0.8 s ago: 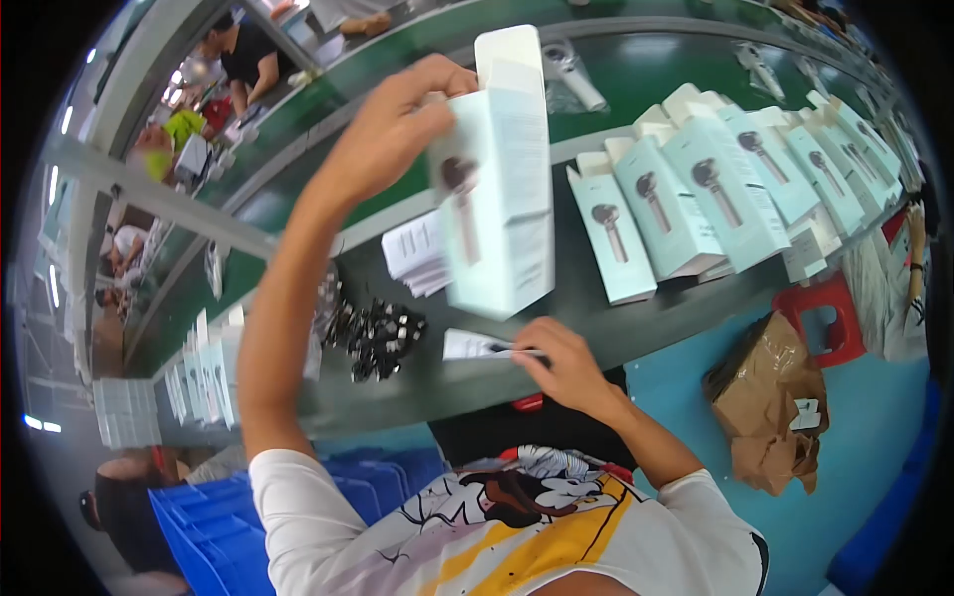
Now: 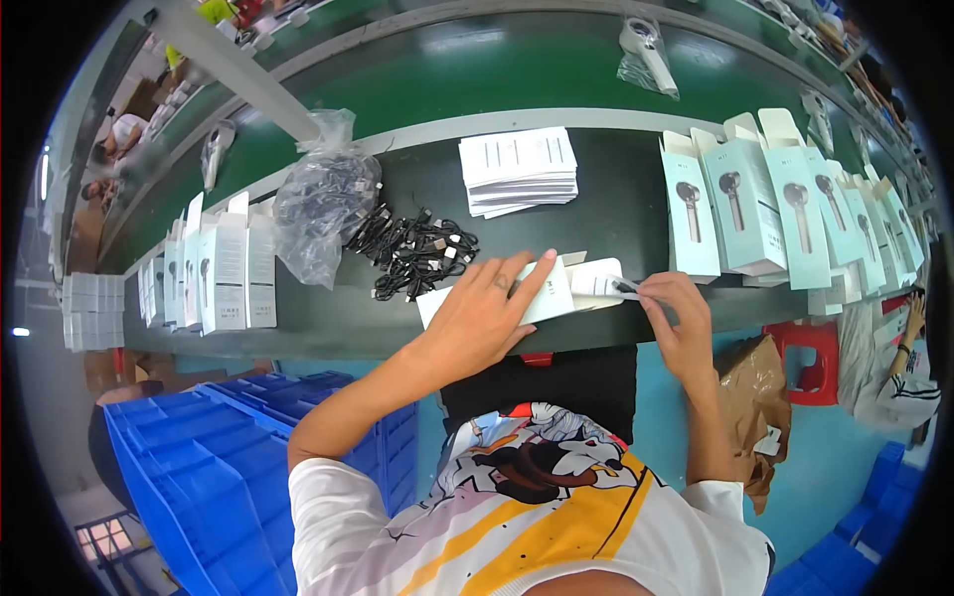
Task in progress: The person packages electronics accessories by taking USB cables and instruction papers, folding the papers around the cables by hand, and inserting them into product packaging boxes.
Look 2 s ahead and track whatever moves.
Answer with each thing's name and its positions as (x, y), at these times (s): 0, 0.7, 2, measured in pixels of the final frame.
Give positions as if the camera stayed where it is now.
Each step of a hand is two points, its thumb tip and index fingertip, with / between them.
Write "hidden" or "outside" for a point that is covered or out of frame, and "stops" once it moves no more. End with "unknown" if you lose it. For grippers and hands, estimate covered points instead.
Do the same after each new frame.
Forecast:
light blue product box: (514, 295) (430, 283) (249, 269)
left hand: (525, 329)/(551, 256) (439, 324)/(407, 239) (377, 221)/(375, 209)
right hand: (647, 300)/(647, 295) (629, 277)/(610, 266) (573, 296)/(566, 295)

